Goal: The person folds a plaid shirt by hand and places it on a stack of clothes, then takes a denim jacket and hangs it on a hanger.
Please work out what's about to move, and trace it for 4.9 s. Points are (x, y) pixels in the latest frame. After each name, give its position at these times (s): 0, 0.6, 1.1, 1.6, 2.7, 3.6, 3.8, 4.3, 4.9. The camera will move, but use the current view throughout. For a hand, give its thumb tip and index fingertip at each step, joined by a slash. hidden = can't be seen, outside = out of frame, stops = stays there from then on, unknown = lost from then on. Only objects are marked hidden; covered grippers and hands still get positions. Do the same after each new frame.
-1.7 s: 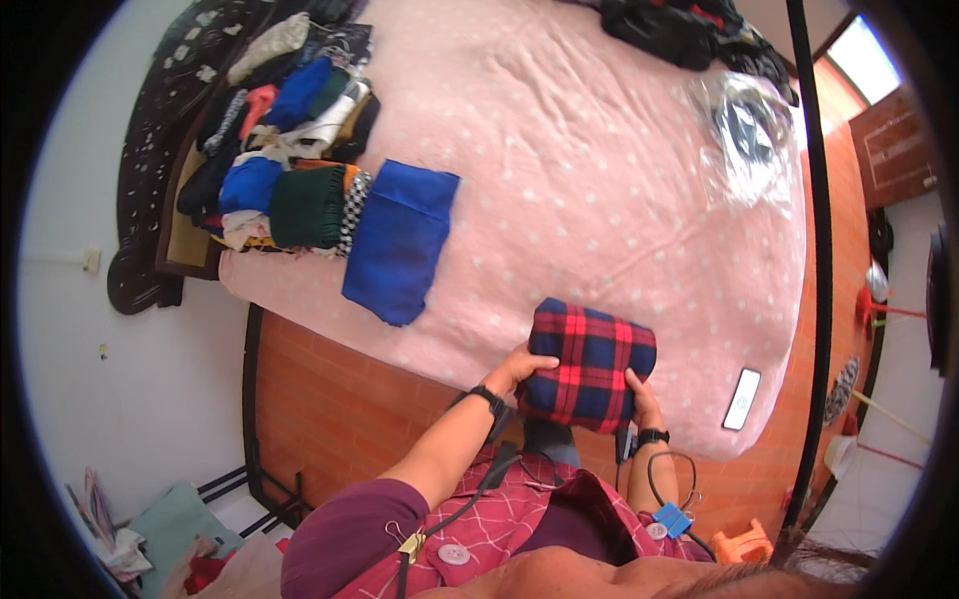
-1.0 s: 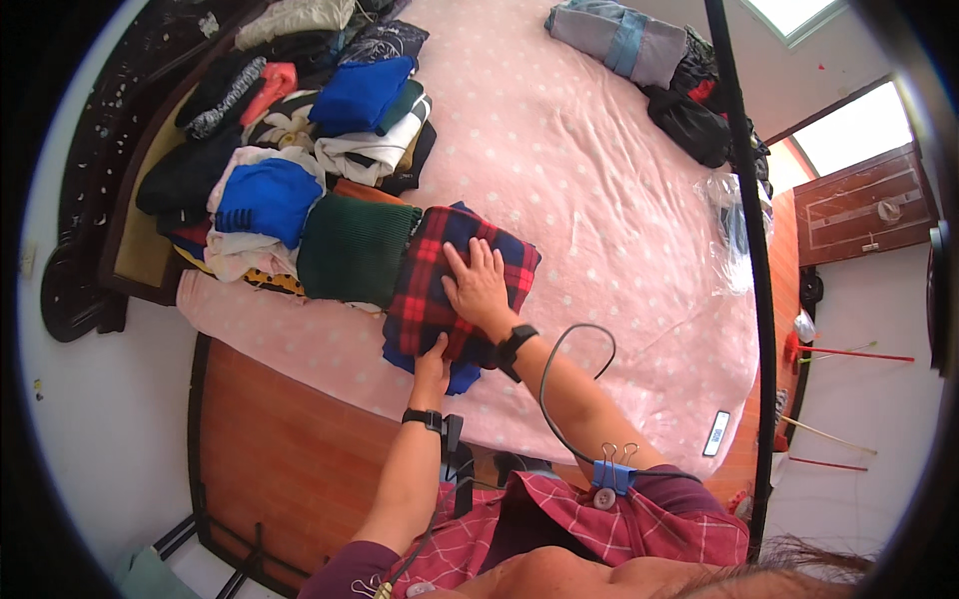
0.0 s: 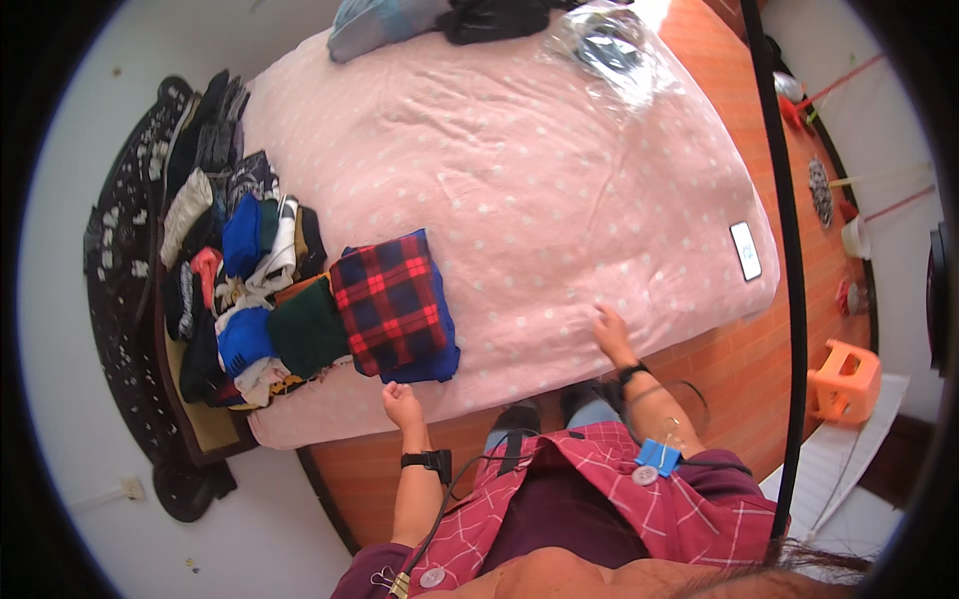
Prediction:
green plastic stool: hidden (637, 496) (637, 496) (635, 489) (803, 413) (840, 213) (829, 166) (775, 64) (705, 6)
smartphone: (746, 252) (746, 252) (746, 252) (746, 252) (746, 249) (777, 187) (765, 163) (735, 89) outside
left hand: (405, 383)/(391, 380) (436, 324)/(426, 305) (516, 328)/(516, 325) (635, 350)/(631, 343) (721, 253)/(685, 244) (742, 195)/(734, 199) (731, 170)/(723, 177) (705, 102)/(701, 110) (651, 21)/(649, 28)
right hand: (598, 317)/(598, 301) (615, 459)/(612, 455) (605, 493)/(611, 491) (649, 471)/(647, 474) (779, 390)/(767, 401) (831, 202)/(828, 210) (820, 169)/(817, 177) (769, 85)/(770, 93) (720, 17)/(723, 23)

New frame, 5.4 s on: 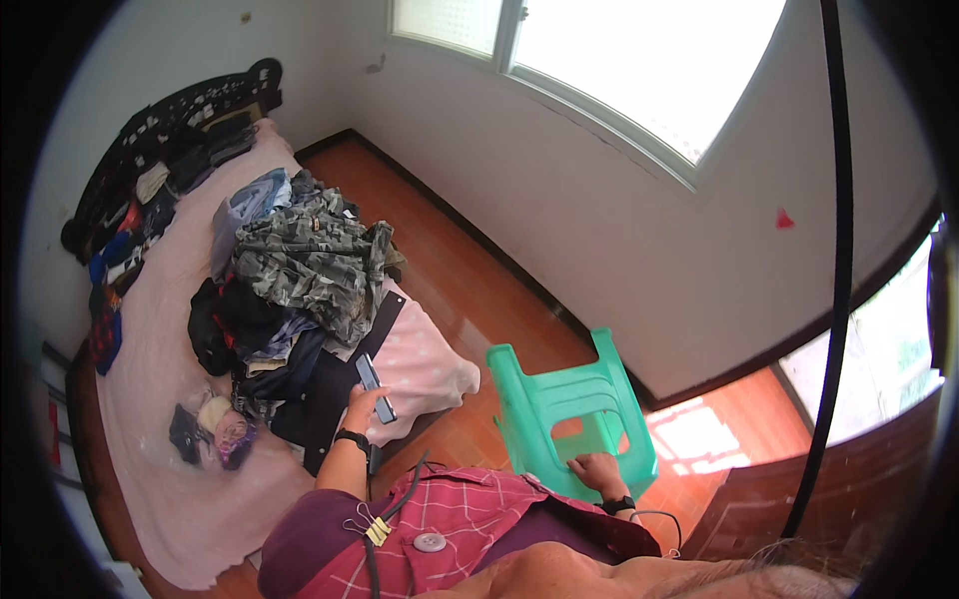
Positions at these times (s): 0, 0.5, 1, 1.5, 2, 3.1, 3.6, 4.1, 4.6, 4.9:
green plastic stool: (572, 419) (535, 271) (465, 208) (414, 170) (381, 144) (368, 150) (352, 144) hidden hidden hidden
smartphone: (375, 388) (385, 362) (367, 296) (331, 232) (323, 167) (324, 139) (298, 155) (273, 175) (264, 188) (258, 178)
left hand: (387, 390)/(378, 389) (388, 366)/(380, 371) (372, 309)/(367, 316) (335, 251)/(323, 263) (328, 188)/(314, 200) (336, 152)/(320, 169) (310, 158)/(298, 177) (280, 176)/(277, 187) (278, 190)/(263, 207) (254, 191)/(245, 203)
right hand: (569, 463)/(580, 469) (555, 289)/(564, 289) (492, 202)/(500, 203) (412, 165)/(418, 174) (377, 154)/(373, 161) (369, 169)/(364, 163) (332, 179)/(330, 185) (319, 164)/(317, 167) (292, 163)/(292, 166) (246, 184)/(250, 188)

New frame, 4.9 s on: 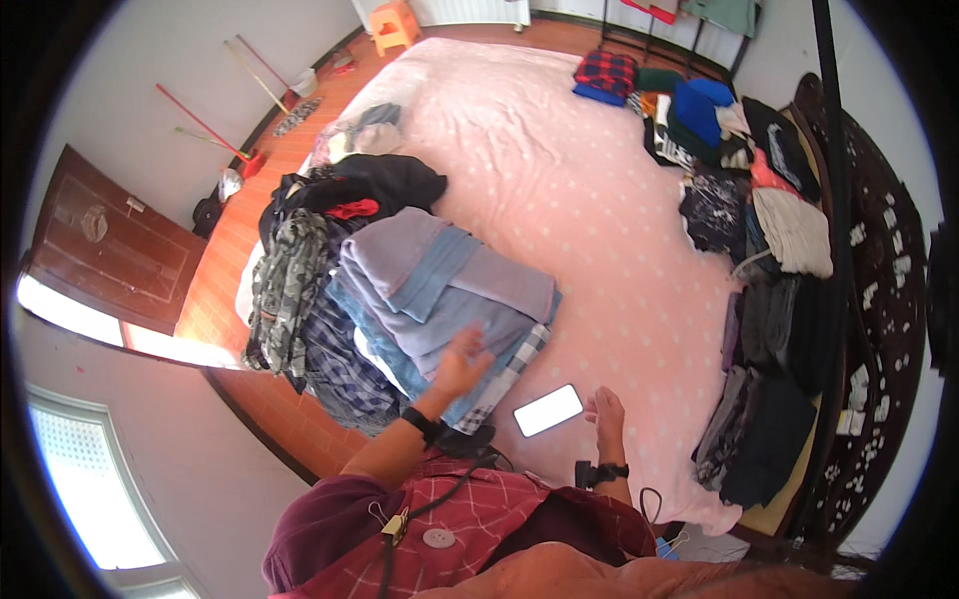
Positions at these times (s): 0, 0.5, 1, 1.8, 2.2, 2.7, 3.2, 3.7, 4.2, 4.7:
stack of folded lavender and blue clothes: (442, 307) (446, 313) (444, 301) (506, 295) (526, 235) (595, 167) (593, 191) stops
left hand: (488, 361)/(478, 329) (390, 261)/(373, 261) (374, 287)/(379, 267) (431, 328)/(433, 307) (438, 252)/(450, 223) (522, 169)/(512, 162) (507, 219)/(510, 194) (469, 247)/(472, 233) (431, 295)/(433, 279) (442, 364)/(445, 355)
right hand: (599, 390)/(595, 394) (524, 339)/(548, 343) (512, 339)/(520, 332) (591, 306)/(598, 301) (635, 259)/(639, 259) (657, 189)/(683, 183) (625, 260)/(636, 234) (594, 313)/(612, 299) (428, 328)/(430, 318) (593, 422)/(601, 424)

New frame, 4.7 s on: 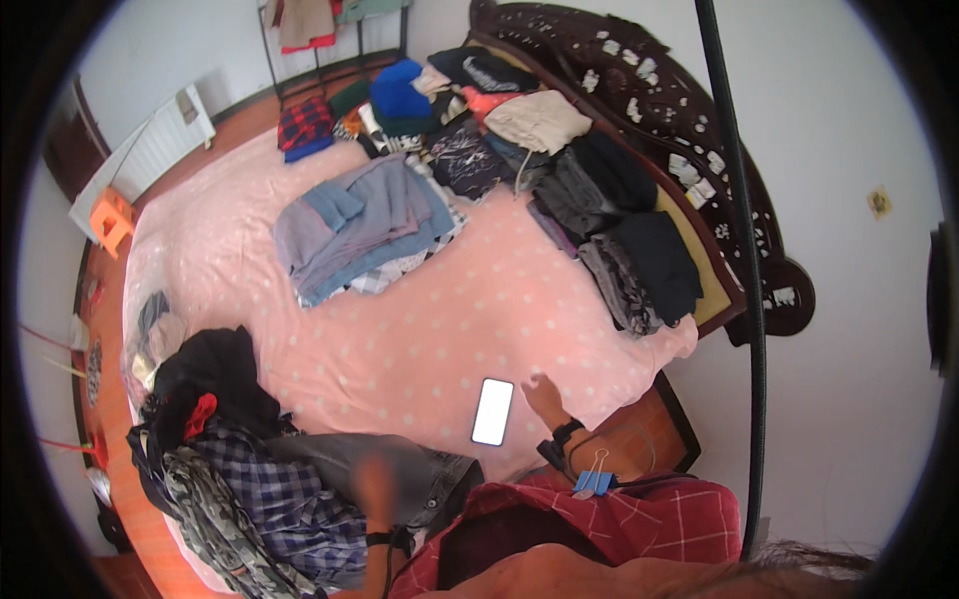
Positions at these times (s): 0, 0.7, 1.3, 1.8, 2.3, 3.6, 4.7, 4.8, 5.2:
smartphone: (491, 412) (498, 405) (577, 341) (587, 366) stops
gray denim jacket: (382, 479) (382, 479) (397, 483) (399, 495) (414, 561) (506, 527) (464, 533) (458, 532) (468, 527)
blue and gray checked shirt: (285, 506) (285, 506) (285, 506) (285, 506) (285, 506) (323, 512) (318, 517) (324, 518) (293, 484)
left hand: (383, 463)/(377, 455) (394, 458)/(394, 461) (420, 467)/(407, 459) (451, 478)/(440, 471) (455, 515)/(446, 513) (328, 586)/(324, 583) (298, 574)/(268, 558) (315, 561)/(276, 544) (279, 501)/(258, 482)
right hand: (525, 382)/(532, 378) (499, 412)/(502, 419) (597, 343)/(595, 337) (572, 388)/(569, 387) (483, 462)/(468, 456) (617, 448)/(607, 428) (470, 480)/(454, 436) (467, 482)/(450, 440) (569, 479)/(562, 467)

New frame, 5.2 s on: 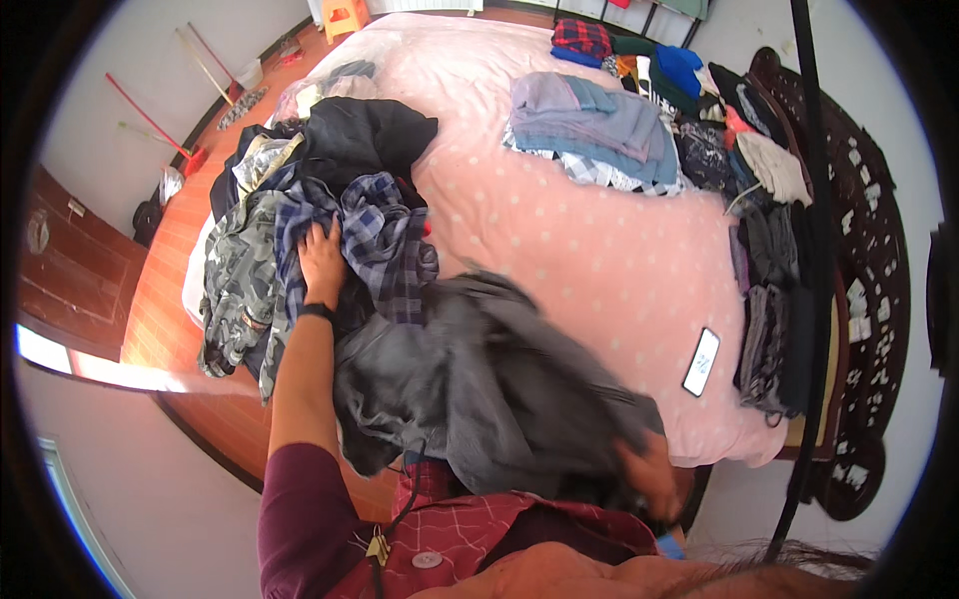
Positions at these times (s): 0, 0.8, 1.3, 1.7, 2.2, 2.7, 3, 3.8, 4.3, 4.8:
gray denim jacket: (494, 397) (508, 478) (193, 482) (102, 484) (58, 401) (61, 304) (71, 283) (146, 152) (172, 85) (223, 47)
left hand: (333, 246)/(334, 214) (324, 538)/(396, 459) (158, 533)/(146, 498) (91, 488)/(86, 483) unknown
right hand: (619, 445)/(621, 429) outside/(444, 596) (230, 573)/(198, 541) (195, 516)/(179, 491) (68, 363)/(52, 350) (50, 259)/(47, 256) (62, 238)/(60, 236) (133, 121)/(134, 113) (174, 66)/(178, 56) (217, 31)/(224, 26)

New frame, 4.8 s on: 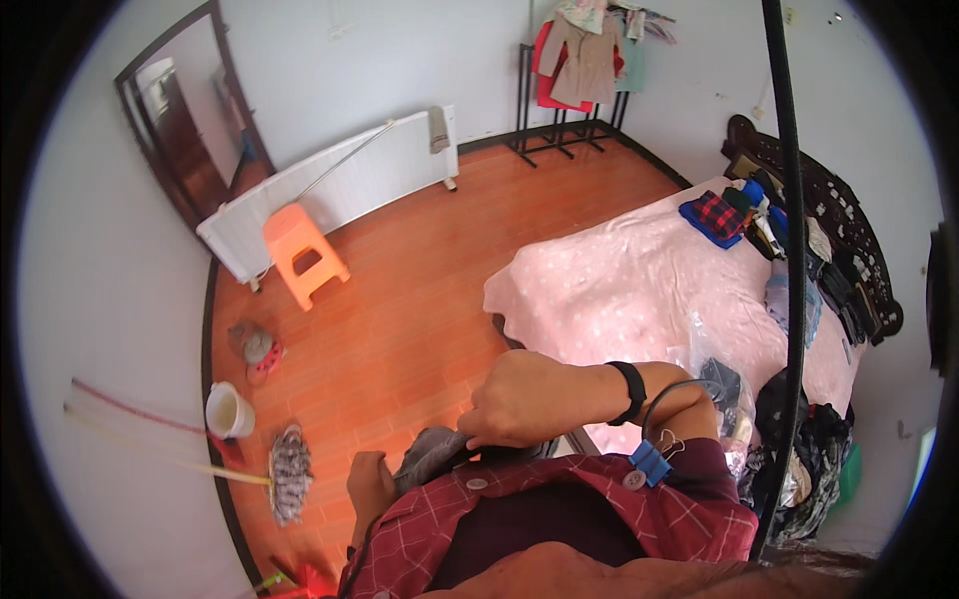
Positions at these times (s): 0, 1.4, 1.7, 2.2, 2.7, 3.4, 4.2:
gray denim jacket: (442, 454) (514, 88) (553, 58) (584, 112) (622, 103) (621, 91) (624, 85)
left hand: (385, 464)/(381, 457) (506, 62)/(500, 60) (544, 41)/(542, 37) (576, 96)/(572, 96) (613, 89)/(609, 92) (619, 92)/(614, 93) (623, 83)/(619, 85)
right hand: (486, 448)/(498, 422) (555, 73)/(556, 67) (599, 59)/(597, 49) (605, 123)/(608, 123) (636, 112)/(639, 114) (656, 30)/(658, 30) (653, 18)/(653, 17)

